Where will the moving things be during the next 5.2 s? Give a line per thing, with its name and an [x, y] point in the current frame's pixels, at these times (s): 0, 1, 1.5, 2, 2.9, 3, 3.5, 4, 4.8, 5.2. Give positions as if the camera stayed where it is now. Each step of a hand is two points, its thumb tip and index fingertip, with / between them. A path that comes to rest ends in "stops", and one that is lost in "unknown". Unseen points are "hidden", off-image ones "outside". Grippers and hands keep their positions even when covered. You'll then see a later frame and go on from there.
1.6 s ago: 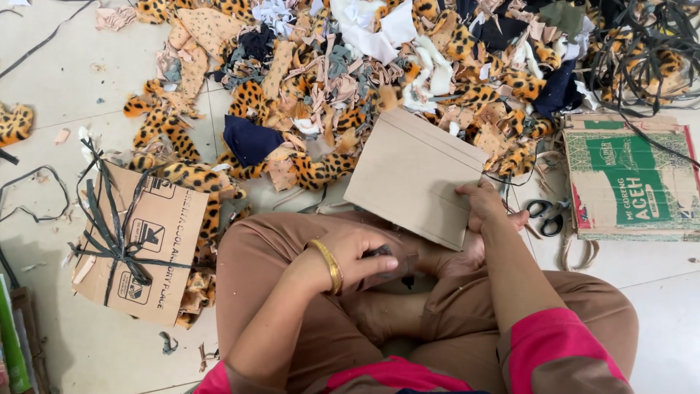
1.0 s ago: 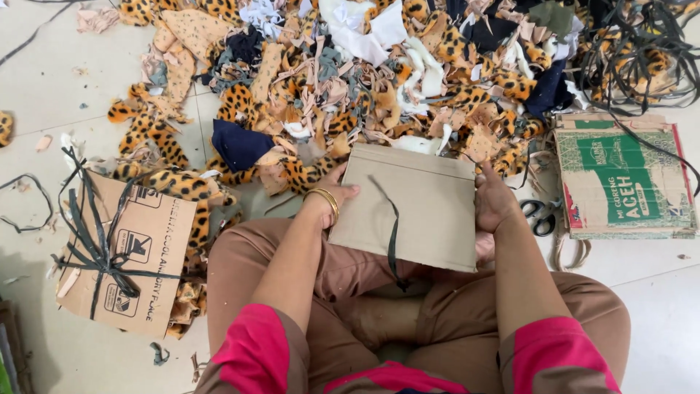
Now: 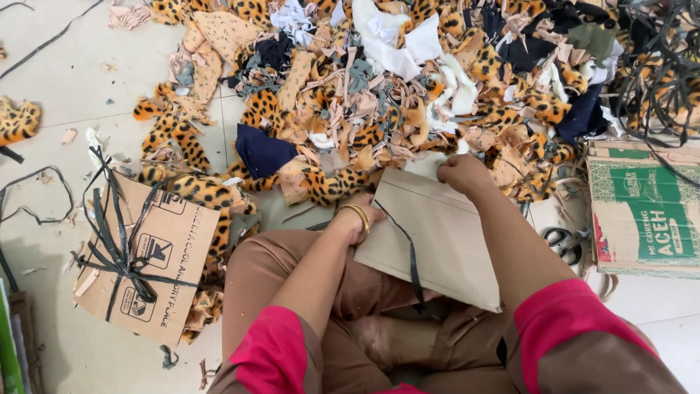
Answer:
plain brown cardboard sheet: [432, 235] [436, 144] [440, 162] [433, 197] [425, 192] [425, 189] [420, 195] [422, 189] [426, 205] [426, 205]
black plastic tie strip: [411, 250] [430, 144] [416, 173] [388, 222] [376, 268] [375, 268] [424, 235] [438, 260] [414, 164] [368, 169]
left hand: [390, 218]/[383, 201] [390, 132]/[377, 127] [394, 149]/[379, 143] [390, 196]/[375, 185] [419, 257]/[412, 255] [422, 262]/[416, 262] [450, 263]/[439, 250] [468, 297]/[469, 305] [403, 228]/[402, 195] [411, 203]/[372, 174]
right hand: [439, 177]/[441, 180] [420, 106]/[424, 105] [408, 139]/[421, 137] [392, 254]/[401, 257] [438, 236]/[421, 213] [434, 234]/[419, 210] [437, 238]/[419, 217] [426, 231]/[420, 210] [446, 205]/[454, 195] [492, 200]/[496, 179]

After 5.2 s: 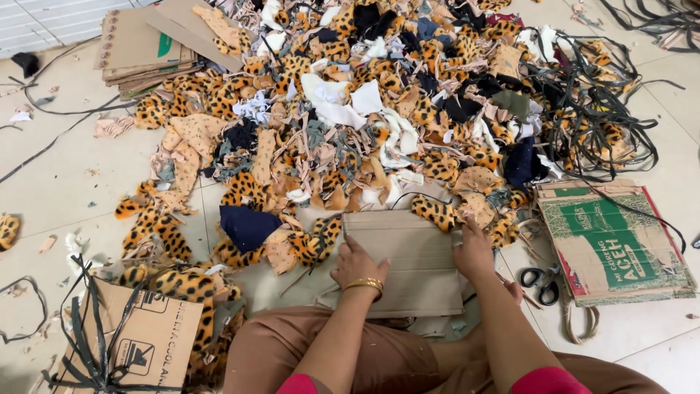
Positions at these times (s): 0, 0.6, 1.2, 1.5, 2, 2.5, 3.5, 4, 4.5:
black plastic tie strip: [343, 235] [345, 242] [345, 242] [345, 242] [324, 263] [333, 260] stops
zigzag leopard scrap with tan backing: [474, 210] [421, 257] [413, 261] [412, 261] [405, 264] [414, 261] [397, 262] [408, 263] [398, 227]
rounded leopard fur scrap: [434, 212] [434, 212] [434, 212] [434, 212] [434, 212] [434, 209] [494, 229] stops
left hand: [388, 263]/[348, 240] [364, 227]/[375, 233] [385, 259]/[373, 238] [386, 264]/[373, 242] [355, 241]/[316, 227] [369, 249]/[369, 244] [388, 273]/[375, 253] [382, 257]/[371, 246] [375, 249]/[376, 243]
right hand: [463, 248]/[463, 227] [421, 238]/[418, 223] [455, 236]/[452, 222] [434, 245]/[427, 224] [413, 265]/[425, 255] [440, 250]/[442, 228] [400, 268]/[405, 261] [419, 268]/[436, 265] [419, 244]/[417, 235]

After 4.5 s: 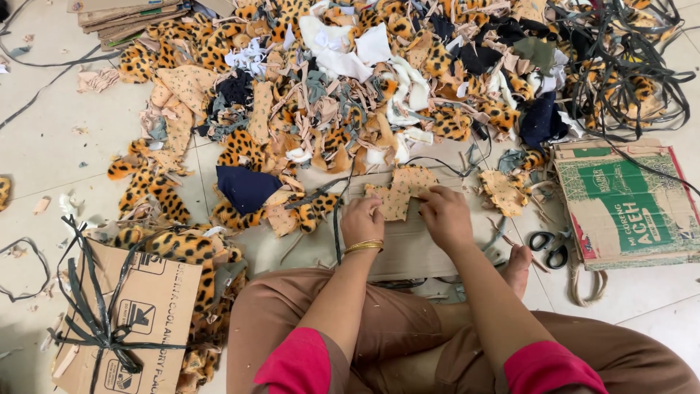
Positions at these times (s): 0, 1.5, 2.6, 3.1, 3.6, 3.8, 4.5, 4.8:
zigzag leopard scrap with tan backing: [402, 188] [385, 178] [389, 179] [364, 185] [382, 185] stops
narrow leopard fur strip: [341, 137] [341, 137] [336, 142] [326, 130] [420, 160] [420, 217] [401, 215] [404, 215]
left hand: [378, 212]/[379, 205] [386, 238]/[361, 198] [386, 237]/[364, 196] [385, 235]/[363, 194] [388, 205]/[387, 208] [387, 200]/[386, 215] [384, 215]/[379, 209] [395, 211]/[379, 210]
right hand: [424, 207]/[423, 197] [380, 207]/[372, 190] [358, 161]/[341, 150] [335, 136]/[328, 119] [413, 184]/[412, 175] [439, 199]/[438, 194] [416, 232]/[418, 221] [419, 231]/[419, 225]

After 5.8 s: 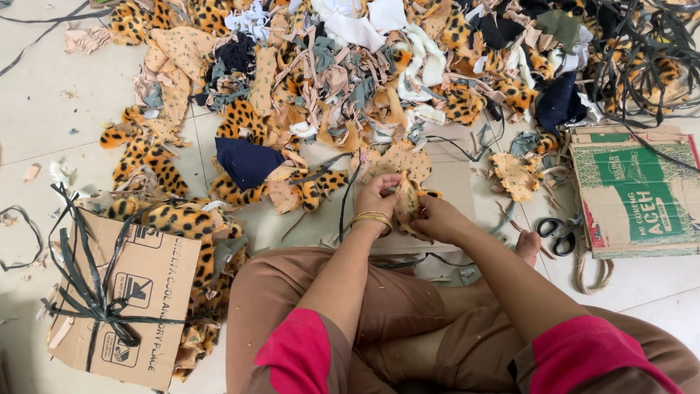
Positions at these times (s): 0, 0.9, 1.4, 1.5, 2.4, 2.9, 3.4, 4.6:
rounded leopard fur scrap: [515, 175] [515, 175] [515, 175] [513, 167] [444, 201] [445, 192] [440, 186] [451, 208]
narrow leopard fur strip: [409, 205] [408, 208] [412, 209] [412, 209] [414, 213] [411, 216] stops
small leopard fur scrap: hidden hidden hidden hidden [519, 173] [519, 173] [519, 173] [432, 174]
left hand: [401, 198]/[403, 177] [395, 198]/[393, 191] [401, 214]/[405, 199] stops
right hand: [416, 223]/[419, 214] [415, 215]/[423, 212] [476, 197]/[477, 188] [503, 197]/[506, 184] [454, 185]/[458, 184] [438, 200]/[461, 177] [438, 193]/[429, 184] [441, 186]/[441, 166]

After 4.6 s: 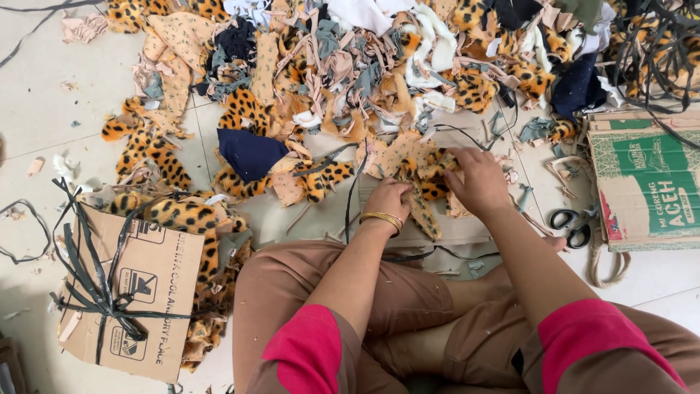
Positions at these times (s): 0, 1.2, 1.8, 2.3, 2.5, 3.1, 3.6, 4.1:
small leopard fur scrap: [440, 162] [438, 146] [446, 146] stops
long leopard fur scrap: [474, 90] [474, 90] [471, 78] [456, 150] [423, 194] [431, 187] [439, 169] [425, 183]
left hand: [409, 202]/[412, 187] [406, 202]/[412, 188] [406, 200]/[412, 187] [415, 178]/[417, 187] [412, 176]/[414, 182] [416, 197]/[415, 180] [412, 195]/[417, 182] [417, 197]/[420, 182]
right hand: [449, 174]/[450, 154] [446, 155]/[447, 147] [469, 104]/[471, 93] [456, 166]/[458, 149] [432, 202]/[428, 188] [434, 210]/[435, 180] [452, 182]/[456, 164] [439, 192]/[431, 177]

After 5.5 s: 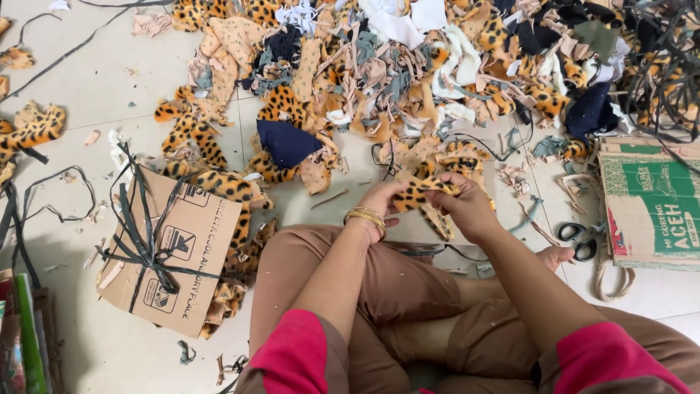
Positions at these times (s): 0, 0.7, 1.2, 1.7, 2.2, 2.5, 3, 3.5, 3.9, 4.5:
long leopard fur scrap: [424, 190] [408, 197] [424, 191] [440, 189] [454, 189] [448, 189] [444, 190] [442, 188] [411, 178] [425, 189]
left hand: [409, 186]/[403, 184] [395, 184]/[385, 179] [394, 188]/[400, 168] [426, 233]/[413, 222] [387, 201]/[386, 191] [380, 202]/[376, 194] [387, 200]/[387, 195] [388, 170]/[385, 191] [396, 185]/[383, 167] [389, 202]/[384, 193]
right hand: [427, 194]/[429, 184] [431, 245]/[430, 243] [445, 195]/[455, 210] [456, 183]/[461, 176] [404, 237]/[419, 222] [414, 215]/[415, 213] [403, 228]/[399, 213] [398, 217]/[395, 224] [431, 197]/[424, 192] [423, 220]/[415, 216]

